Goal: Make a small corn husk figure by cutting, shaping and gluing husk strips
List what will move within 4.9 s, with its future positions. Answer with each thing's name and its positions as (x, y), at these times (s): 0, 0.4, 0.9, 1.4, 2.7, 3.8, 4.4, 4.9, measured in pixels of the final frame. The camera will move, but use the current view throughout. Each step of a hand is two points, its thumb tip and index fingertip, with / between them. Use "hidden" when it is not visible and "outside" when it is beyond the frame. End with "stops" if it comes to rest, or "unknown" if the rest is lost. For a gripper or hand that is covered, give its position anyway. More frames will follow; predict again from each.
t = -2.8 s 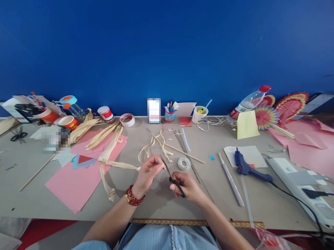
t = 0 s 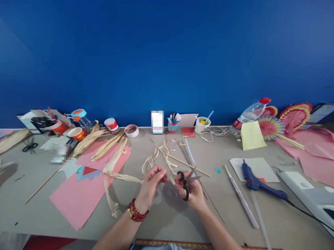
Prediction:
black-handled scissors: (186, 181) (186, 182) (183, 187) (184, 184) (193, 177) (188, 180) (192, 181) (191, 178)
small corn husk petal: (172, 180) (171, 180) (156, 173) (159, 153) (154, 163) stops
thin curved corn husk strip: (145, 165) (145, 165) (145, 165) (145, 165) (144, 166) (163, 171) (173, 172) (173, 173)
left hand: (166, 171)/(166, 176) (169, 175)/(169, 180) (155, 169)/(156, 176) (158, 153)/(158, 157) (142, 167)/(144, 169) (164, 178)/(169, 181) (170, 175)/(178, 175) (166, 180)/(178, 178)
right hand: (175, 185)/(178, 181) (175, 186)/(178, 182) (174, 189)/(175, 186) (174, 189)/(175, 184) (181, 181)/(184, 176) (177, 182)/(179, 175) (180, 180)/(184, 178) (179, 182)/(182, 175)

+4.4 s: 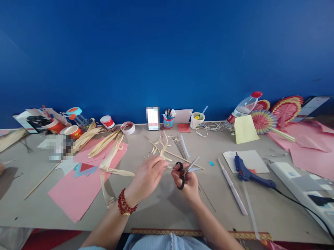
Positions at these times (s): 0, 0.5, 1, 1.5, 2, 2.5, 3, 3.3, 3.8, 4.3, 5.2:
black-handled scissors: (184, 172) (184, 169) (184, 167) (184, 172) (184, 170) (185, 166) (180, 171) (184, 169) (188, 166) (184, 168) (181, 171)
thin curved corn husk strip: (166, 165) (166, 166) (170, 167) (165, 162) (162, 158) (152, 154) (153, 158) (132, 148) (129, 151) (126, 151) (126, 151)
pale corn husk strip: (146, 161) (146, 161) (146, 161) (146, 161) (146, 161) (146, 161) (146, 161) (146, 161) (146, 161) (147, 165) (160, 160)
left hand: (162, 167)/(170, 167) (159, 172)/(170, 169) (165, 177)/(177, 168) (163, 172)/(165, 160) (166, 171)/(166, 167) (158, 163)/(157, 169) (158, 162)/(156, 168) (139, 158)/(138, 163) (133, 165)/(131, 170) (147, 170)/(146, 171) (159, 162)/(159, 167)

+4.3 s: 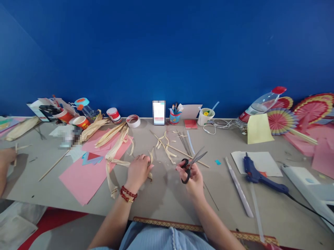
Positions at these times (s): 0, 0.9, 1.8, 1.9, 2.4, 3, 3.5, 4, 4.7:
black-handled scissors: (189, 165) (186, 167) (187, 170) (187, 171) (187, 171) (187, 170) (171, 174) stops
pale corn husk strip: (151, 159) (167, 155) (167, 156) (166, 156) (170, 158) (168, 159) (158, 152) (156, 151) (161, 153)
left hand: (151, 164)/(150, 164) (164, 157)/(163, 162) (170, 162)/(166, 165) (169, 162)/(165, 164) (170, 164)/(168, 167) (169, 163)/(166, 167) (159, 155)/(159, 159) (156, 155)/(156, 157) (161, 157)/(161, 161)
right hand: (178, 167)/(181, 166) (173, 170)/(177, 167) (173, 171)/(179, 169) (174, 172)/(179, 170) (175, 170)/(180, 169) (174, 170)/(180, 167) (168, 180)/(168, 177) (168, 181)/(167, 180) (168, 182)/(168, 181)

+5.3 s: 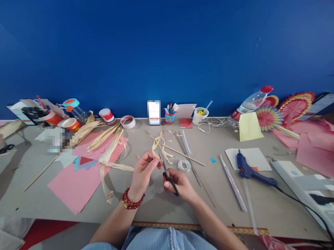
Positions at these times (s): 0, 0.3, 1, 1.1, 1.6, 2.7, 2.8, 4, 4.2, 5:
black-handled scissors: (167, 176) (166, 176) (166, 176) (166, 176) (166, 176) (168, 178) (168, 178) (172, 183) (171, 182) (170, 178)
pale corn husk strip: (156, 154) (153, 153) (153, 153) (153, 153) (153, 153) (156, 155) (156, 155) (160, 160) (160, 163) (163, 165)
left hand: (157, 158)/(156, 162) (155, 157)/(155, 161) (154, 157)/(154, 161) (154, 157)/(154, 162) (155, 157)/(154, 162) (158, 163)/(158, 168) (158, 162)/(158, 168) (160, 165)/(158, 168) (161, 165)/(159, 168) (164, 166)/(162, 170)
right hand: (164, 184)/(169, 183) (163, 185)/(169, 184) (163, 185)/(170, 186) (163, 185)/(169, 186) (163, 185)/(171, 185) (165, 187)/(170, 186) (165, 186)/(170, 186) (169, 193)/(174, 192) (169, 193)/(173, 192) (168, 187)/(171, 188)

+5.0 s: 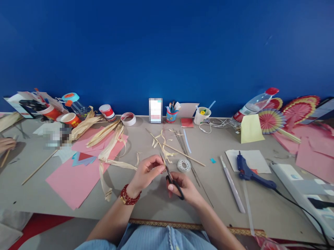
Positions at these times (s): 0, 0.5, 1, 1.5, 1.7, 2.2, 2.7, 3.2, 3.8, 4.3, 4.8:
black-handled scissors: (170, 178) (170, 178) (170, 178) (170, 178) (170, 178) (171, 178) (180, 172) (183, 167) (182, 166) (171, 181) (171, 180)
right hand: (168, 187)/(171, 188) (167, 185)/(171, 187) (168, 186)/(171, 188) (168, 186)/(173, 188) (168, 186)/(173, 188) (168, 185)/(174, 188) (171, 178)/(170, 174) (169, 172)/(172, 170) (168, 170)/(174, 167) (167, 187)/(168, 188) (166, 186)/(170, 189)

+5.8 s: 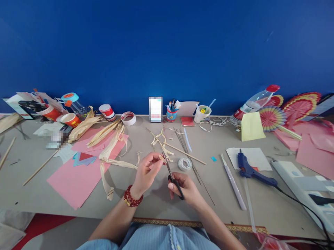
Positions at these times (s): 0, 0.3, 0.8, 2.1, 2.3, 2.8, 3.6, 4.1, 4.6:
pale corn husk strip: (163, 160) (163, 160) (162, 160) (165, 166) stops
left hand: (162, 160)/(164, 162) (162, 160)/(163, 163) (161, 160)/(163, 164) (165, 164)/(166, 170) (166, 166)/(165, 171) (166, 165)/(167, 170) (166, 166)/(168, 170) (165, 167)/(163, 172) (165, 168)/(163, 172)

